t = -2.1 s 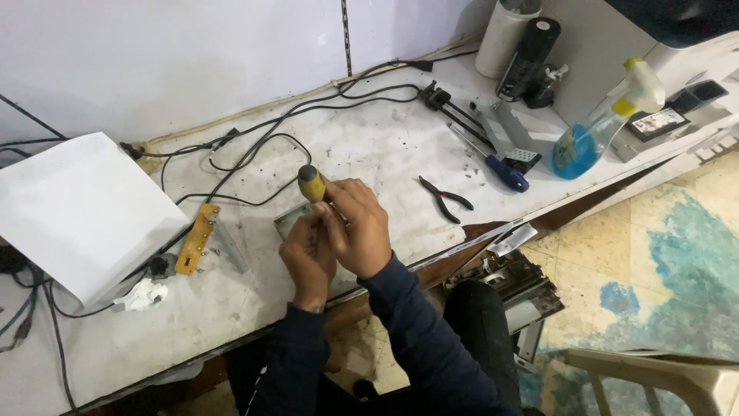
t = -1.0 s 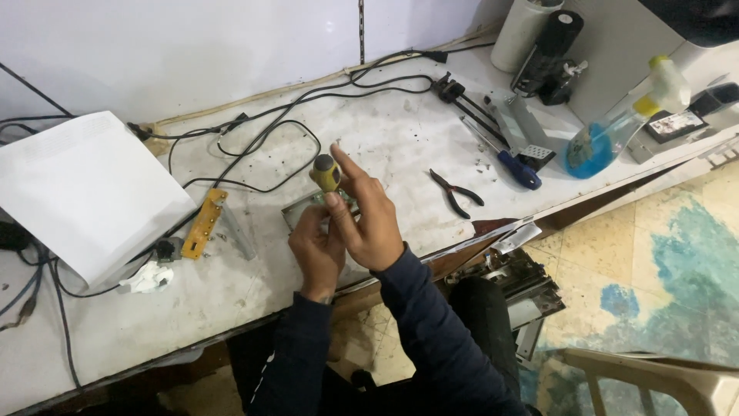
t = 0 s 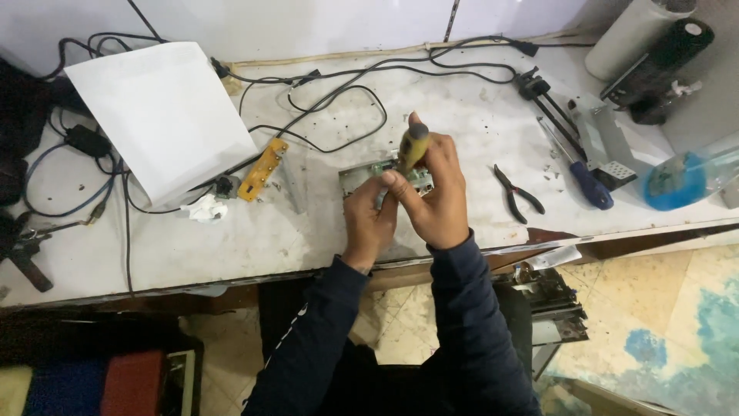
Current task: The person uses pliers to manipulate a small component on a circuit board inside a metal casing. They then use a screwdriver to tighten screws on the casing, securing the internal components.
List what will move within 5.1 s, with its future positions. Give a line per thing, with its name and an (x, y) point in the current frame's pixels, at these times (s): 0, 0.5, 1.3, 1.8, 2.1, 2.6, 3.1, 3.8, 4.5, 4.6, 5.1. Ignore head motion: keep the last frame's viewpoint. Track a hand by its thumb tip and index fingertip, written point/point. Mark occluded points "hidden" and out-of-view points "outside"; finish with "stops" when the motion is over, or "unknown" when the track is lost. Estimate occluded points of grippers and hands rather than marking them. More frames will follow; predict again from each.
right hand: (386, 172)/(403, 140) (387, 172)/(419, 123) (407, 166)/(428, 116) (390, 169)/(419, 128) (409, 163)/(427, 113) (405, 161)/(424, 110) (402, 164)/(405, 132) (394, 170)/(427, 109) (379, 183)/(435, 108) (383, 175)/(431, 110) (390, 179)/(443, 116)

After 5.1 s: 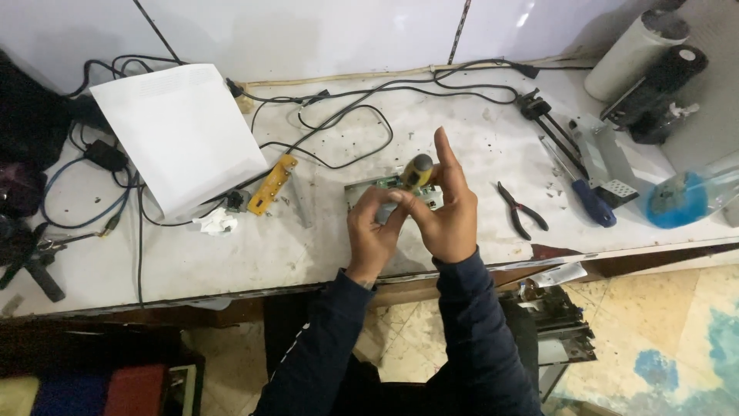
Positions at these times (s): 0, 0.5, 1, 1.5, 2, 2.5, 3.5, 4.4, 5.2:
yellow-handled screwdriver: (415, 180) (416, 175) (420, 174) (420, 176) (413, 177) (413, 179) (420, 175) (473, 177) (473, 174)
left hand: (410, 198)/(403, 196) (391, 196)/(406, 182) (412, 196)/(410, 188) (416, 199)/(411, 191) (406, 196)/(402, 196) (408, 200)/(399, 201) (407, 195)/(404, 192) (400, 202)/(414, 178) (409, 206)/(417, 183)
right hand: (398, 194)/(449, 136) (412, 188)/(459, 130) (403, 185)/(426, 156) (408, 187)/(436, 140) (399, 188)/(418, 183) (394, 190)/(412, 178) (404, 187)/(428, 142) (462, 185)/(508, 143) (465, 180)/(506, 143)

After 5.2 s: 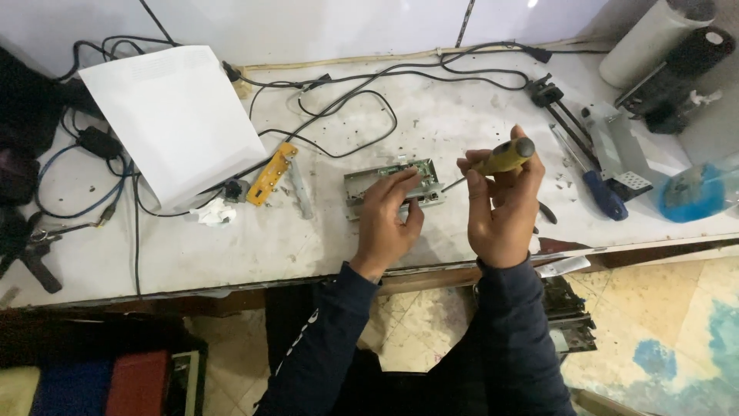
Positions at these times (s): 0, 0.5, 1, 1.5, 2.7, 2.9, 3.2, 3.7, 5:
yellow-handled screwdriver: (483, 168) (477, 168) (471, 161) (475, 158) (462, 161) (462, 164) (457, 165) (462, 167) (463, 161)
left hand: (413, 199)/(422, 175) (418, 205)/(430, 181) (418, 204)/(430, 181) (419, 205)/(429, 184) (430, 208)/(427, 176) (431, 211)/(428, 179) (430, 210)/(428, 178) (432, 210)/(428, 178) (437, 210)/(429, 174)
right hand: (473, 174)/(519, 135) (464, 176)/(508, 135) (456, 171)/(498, 129) (461, 168)/(506, 124) (460, 131)/(481, 117) (470, 137)/(472, 119) (457, 151)/(457, 114) (464, 140)/(474, 111) (456, 142)/(480, 105)

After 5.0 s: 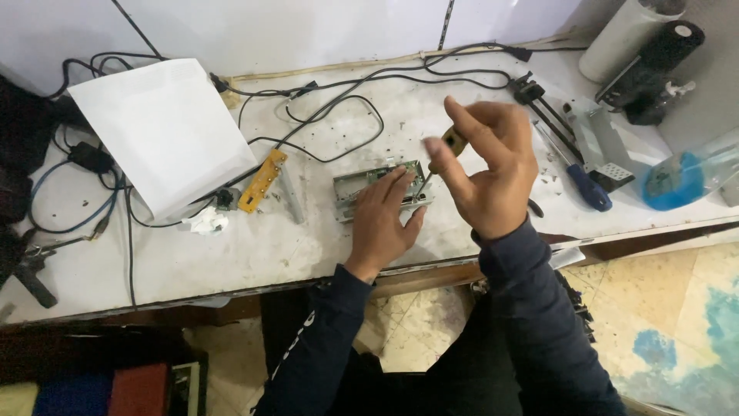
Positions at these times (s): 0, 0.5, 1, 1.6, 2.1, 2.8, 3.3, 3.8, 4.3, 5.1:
left hand: (423, 208)/(414, 173) (422, 207)/(414, 173) (423, 209)/(414, 175) (423, 209)/(414, 176) (422, 211)/(413, 177) (422, 207)/(413, 174) (421, 206)/(413, 175) (422, 208)/(414, 176) (423, 210)/(414, 177) (421, 189)/(416, 156)
right hand: (433, 139)/(453, 103) (438, 140)/(454, 110) (457, 133)/(447, 105) (433, 142)/(440, 108) (463, 135)/(449, 99) (442, 139)/(451, 96) (453, 137)/(441, 103) (434, 142)/(443, 108) (437, 137)/(436, 93) (437, 139)/(452, 95)

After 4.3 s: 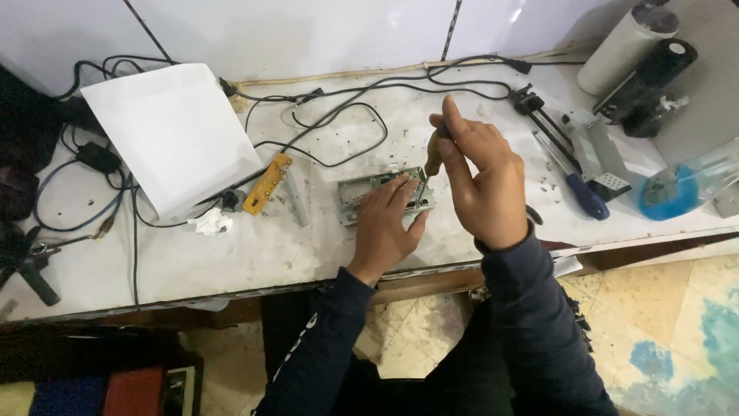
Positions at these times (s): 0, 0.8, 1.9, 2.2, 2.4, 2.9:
yellow-handled screwdriver: (434, 159) (438, 161) (434, 166) (437, 159) (429, 164) (456, 167)
left hand: (426, 214)/(418, 181) (424, 193)/(421, 161) (444, 183)/(436, 194) (439, 191)/(445, 187) (438, 186)/(431, 193) (406, 184)/(400, 175)
right hand: (443, 142)/(443, 100) (443, 144)/(458, 102) (407, 191)/(431, 161) (438, 177)/(460, 135) (414, 194)/(434, 155) (435, 180)/(451, 156)

